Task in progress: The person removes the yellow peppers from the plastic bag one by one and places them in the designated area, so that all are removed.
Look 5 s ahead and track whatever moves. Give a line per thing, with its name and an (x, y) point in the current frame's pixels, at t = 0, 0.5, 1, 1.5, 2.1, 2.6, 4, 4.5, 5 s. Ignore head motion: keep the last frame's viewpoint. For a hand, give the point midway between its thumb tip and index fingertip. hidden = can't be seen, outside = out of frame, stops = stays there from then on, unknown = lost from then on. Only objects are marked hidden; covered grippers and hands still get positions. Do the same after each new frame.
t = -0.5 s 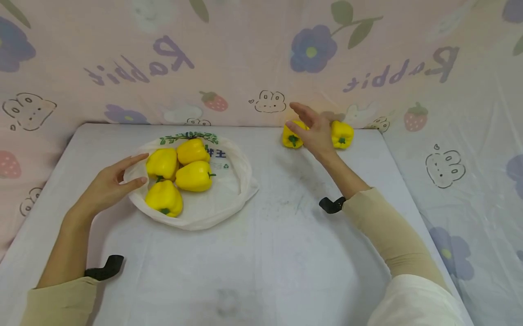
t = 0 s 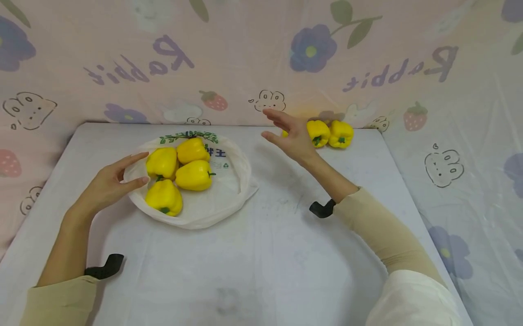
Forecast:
yellow bell pepper: (194, 176) (194, 176) (194, 176) (194, 176) (192, 179) (191, 184) (205, 167) (227, 158) (246, 146)
right hand: (266, 122) (239, 138) (213, 158) (195, 170) (190, 177) (186, 183) (197, 167) (220, 156) (240, 143)

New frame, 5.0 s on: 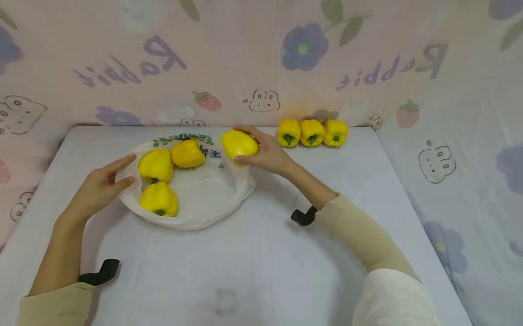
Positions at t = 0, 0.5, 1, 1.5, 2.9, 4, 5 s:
yellow bell pepper: (240, 146) (262, 144) (282, 147) (292, 152) (294, 156) stops
right hand: (234, 143) (256, 140) (278, 142) (290, 148) (296, 143) (245, 132) (195, 142)

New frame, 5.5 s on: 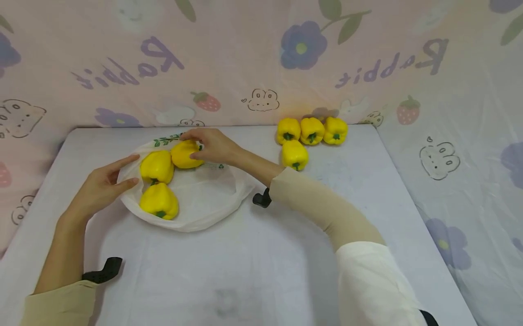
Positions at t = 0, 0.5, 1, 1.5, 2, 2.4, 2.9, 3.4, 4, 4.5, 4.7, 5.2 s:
yellow bell pepper: (187, 154) (187, 155) (186, 161) (188, 162) (191, 156) (202, 148) (228, 136) (254, 129) (288, 130) (309, 132) (313, 133) (319, 142)
right hand: (185, 147) (186, 151) (183, 159) (183, 161) (186, 156) (195, 148) (223, 135) (250, 124) (285, 125) (306, 125) (311, 128) (320, 134)

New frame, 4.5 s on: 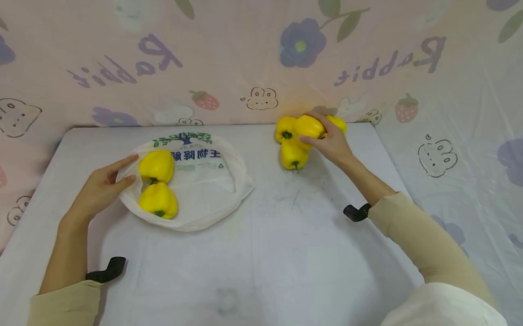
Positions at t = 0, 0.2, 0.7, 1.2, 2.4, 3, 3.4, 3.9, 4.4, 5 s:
yellow bell pepper: (308, 130) (312, 131) (318, 140) (318, 147) (314, 151) stops
right hand: (305, 123) (310, 126) (319, 133) (319, 140) (322, 134) (303, 126) (283, 127) (251, 131) (223, 134) (191, 139)

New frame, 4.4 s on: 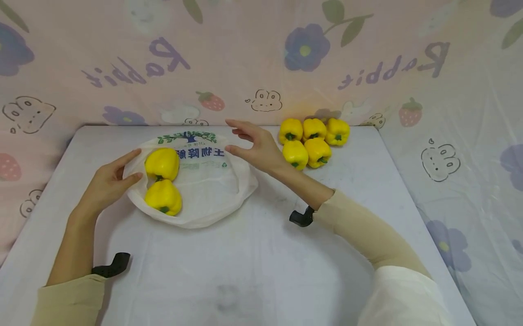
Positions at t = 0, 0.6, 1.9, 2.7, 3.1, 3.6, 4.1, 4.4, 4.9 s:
yellow bell pepper: (163, 164) (163, 164) (162, 163) (162, 163) (166, 159) (169, 151) (185, 145) (202, 141) (232, 137)
right hand: (227, 134) (197, 139) (166, 157) (165, 158) (169, 155) (171, 146) (187, 140) (205, 136) (236, 131)

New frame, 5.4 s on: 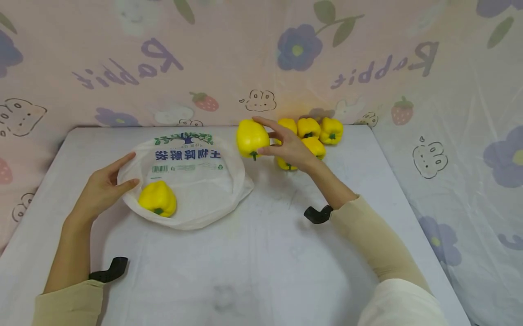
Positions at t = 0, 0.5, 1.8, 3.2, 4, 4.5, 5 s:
yellow bell pepper: (253, 138) (280, 136) (333, 136) (334, 152) stops
right hand: (256, 133) (286, 130) (342, 131) (342, 147) (349, 135) (328, 135) (300, 142)

